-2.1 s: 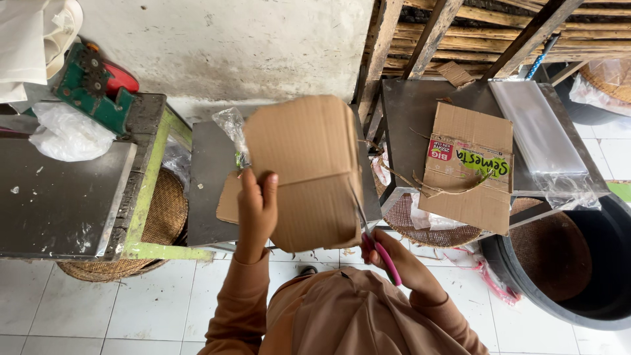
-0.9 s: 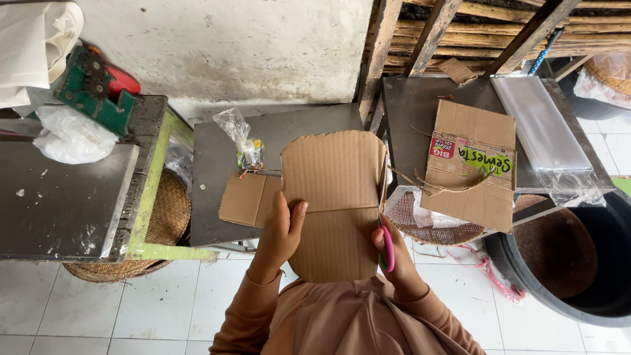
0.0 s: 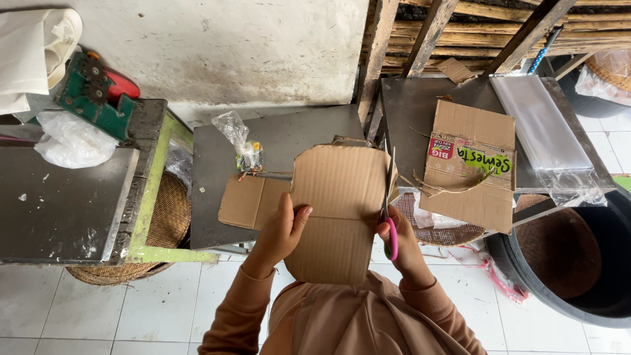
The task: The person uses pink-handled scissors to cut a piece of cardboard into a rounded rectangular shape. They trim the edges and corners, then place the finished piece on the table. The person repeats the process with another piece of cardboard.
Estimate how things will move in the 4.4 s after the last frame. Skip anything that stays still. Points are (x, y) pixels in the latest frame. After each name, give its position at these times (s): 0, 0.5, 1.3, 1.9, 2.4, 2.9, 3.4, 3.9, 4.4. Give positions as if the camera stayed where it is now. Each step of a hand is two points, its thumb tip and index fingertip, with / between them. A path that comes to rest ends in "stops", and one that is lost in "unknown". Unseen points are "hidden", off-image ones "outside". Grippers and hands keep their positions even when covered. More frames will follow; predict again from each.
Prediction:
pink-handled scissors: (386, 212) (386, 213) (394, 203) (367, 214) (365, 216) (357, 215) (372, 203) (363, 201) (363, 205)
rounded cardboard piece with centre crease: (337, 215) (324, 215) (294, 180) (290, 160) (283, 155) (287, 150) (302, 173) (312, 190) (304, 185)
left hand: (308, 208)/(294, 208) (298, 207)/(283, 204) (266, 177)/(263, 177) (268, 184)/(270, 183) (259, 169)/(253, 167) (261, 157)/(258, 159) (268, 168)/(274, 174) (273, 178)/(276, 181) (268, 166)/(269, 172)
right hand: (382, 228)/(371, 218) (379, 231)/(375, 218) (401, 222)/(373, 212) (354, 230)/(357, 218) (357, 234)/(353, 221) (347, 229)/(351, 228) (358, 218)/(362, 211) (350, 216)/(356, 208) (356, 224)/(357, 215)

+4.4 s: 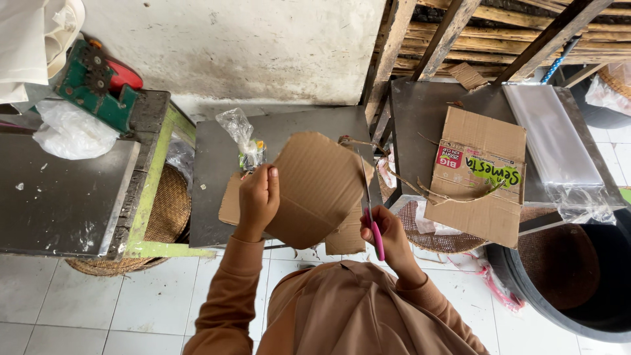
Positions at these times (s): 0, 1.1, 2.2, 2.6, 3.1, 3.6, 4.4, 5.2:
pink-handled scissors: (371, 213) (378, 240) (379, 226) (385, 228) (383, 231) (382, 233) (407, 244) (428, 260)
rounded cardboard piece with centre crease: (312, 190) (298, 231) (328, 193) (352, 212) (336, 243) (352, 246) (264, 200) (221, 185)
long ribbed cardboard piece: (347, 229) (347, 229) (347, 229) (347, 229) (347, 229) (347, 229) (347, 229) (354, 193)
left hand: (275, 169)/(276, 175) (304, 176)/(293, 180) (348, 215)/(348, 207) (350, 225)/(350, 221) (340, 234)/(341, 225) (324, 230)/(324, 218) (266, 198)/(247, 192) (348, 216)/(320, 194)
right hand: (363, 233)/(363, 223) (366, 256)/(367, 238) (365, 238)/(361, 219) (370, 242)/(370, 230) (369, 246)/(370, 237) (367, 247)/(371, 240) (397, 254)/(392, 259) (412, 267)/(410, 271)

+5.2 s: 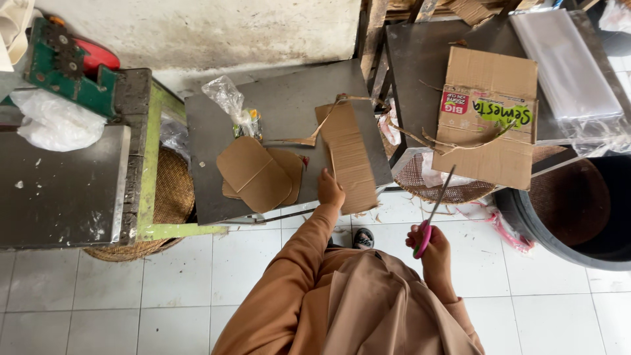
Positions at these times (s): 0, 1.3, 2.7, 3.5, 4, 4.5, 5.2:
pink-handled scissors: (431, 219) (419, 215) (363, 211) (358, 210) (360, 210) (355, 208) (343, 186)
long ribbed cardboard piece: (347, 158) (373, 149) (239, 177) (227, 173) (258, 188) (259, 196) (253, 211)
left hand: (347, 184)/(316, 165) (356, 152)/(357, 157) (264, 138)/(264, 138) (259, 141)/(259, 142) (273, 152)/(272, 150) (277, 159)/(276, 157) (278, 166)/(277, 165)
right hand: (416, 228)/(414, 231) (407, 226)/(410, 230) (364, 235)/(354, 222) (356, 228)/(354, 229) (355, 227)/(349, 223) (351, 222)/(348, 222) (347, 197)/(345, 212)

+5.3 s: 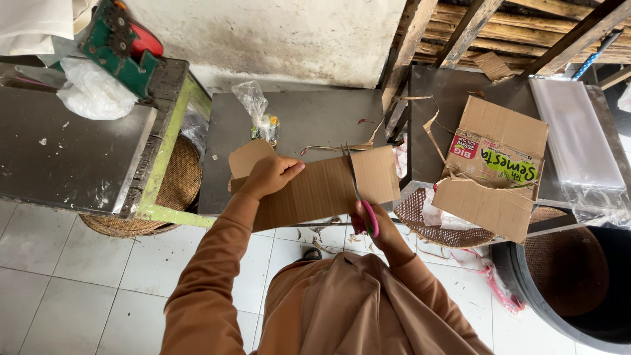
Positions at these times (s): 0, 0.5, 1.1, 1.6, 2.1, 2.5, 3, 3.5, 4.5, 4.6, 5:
pink-handled scissors: (358, 193) (360, 193) (370, 203) (371, 212) (372, 216) (371, 204) (368, 210) (384, 213) (377, 221) (377, 220) (361, 222)
long ribbed cardboard piece: (299, 193) (299, 169) (330, 185) (321, 183) (311, 186) (308, 158) (308, 160) (313, 167) (302, 150) (303, 148) (298, 150)
left hand: (303, 166)/(302, 165) (276, 150)/(276, 152) (298, 171)/(299, 174) (294, 168)/(294, 164) (298, 165)/(298, 159) (290, 154)/(271, 141) (343, 179)/(344, 173) (360, 197)/(358, 199) (327, 200)/(329, 194) (312, 185)/(315, 184) (280, 170)/(282, 162)
right hand: (360, 203)/(356, 219) (352, 201)/(352, 203) (359, 215)/(359, 212) (365, 227)/(361, 219) (366, 234)/(360, 222) (359, 214)/(362, 218) (356, 219)/(358, 220) (369, 226)/(371, 221) (363, 234)/(367, 230) (362, 233)/(367, 231) (345, 238)/(353, 228)

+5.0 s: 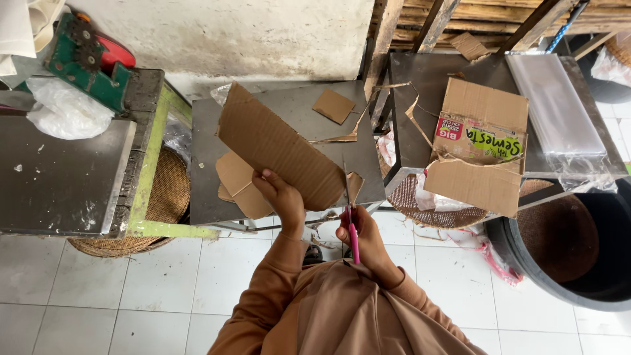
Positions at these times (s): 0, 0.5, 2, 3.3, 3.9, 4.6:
pink-handled scissors: (350, 215) (348, 213) (374, 209) (366, 205) (375, 207) (353, 213)
long ribbed cardboard piece: (280, 150) (271, 144) (322, 180) (301, 160) (307, 168) (292, 157)
left hand: (263, 172)/(265, 164) (255, 166)/(256, 160) (293, 171)/(294, 161) (342, 181)/(338, 184) (344, 195)/(343, 200) (310, 175)/(311, 174)
right hand: (335, 232)/(343, 222) (338, 230)/(343, 228) (361, 224)/(362, 219) (358, 218)/(352, 210) (365, 224)/(361, 210) (355, 232)/(338, 215)

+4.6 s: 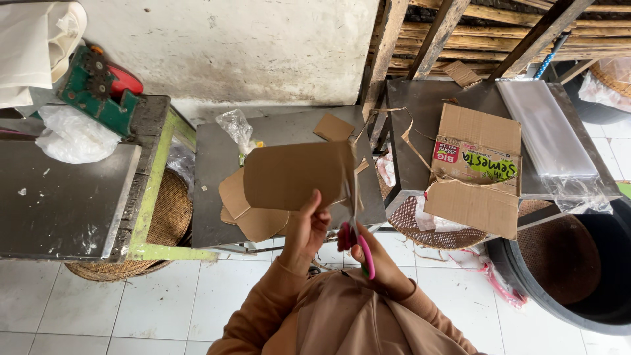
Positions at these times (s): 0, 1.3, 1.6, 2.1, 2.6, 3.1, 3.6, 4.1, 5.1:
pink-handled scissors: (356, 231) (367, 227) (366, 227) (380, 211) (395, 228) (424, 235) (431, 241) (465, 264) (513, 211)
long ribbed cardboard piece: (297, 176) (292, 186) (292, 173) (292, 162) (248, 167) (252, 195) (284, 187) (296, 190) (296, 190)
left hand: (314, 193)/(314, 192) (327, 225)/(325, 227) (319, 220)/(317, 214) (314, 192)/(321, 193) (253, 188)/(242, 186) (253, 209)/(222, 216) (293, 204)/(270, 217) (420, 222)/(402, 206) (289, 204)/(273, 209)
right hand: (358, 249)/(341, 233) (367, 250)/(352, 237) (371, 250)/(355, 237) (371, 229)/(365, 220) (385, 233)/(377, 233) (418, 241)/(406, 243) (423, 246)/(412, 248) (453, 265)/(444, 266) (490, 215)/(493, 220)

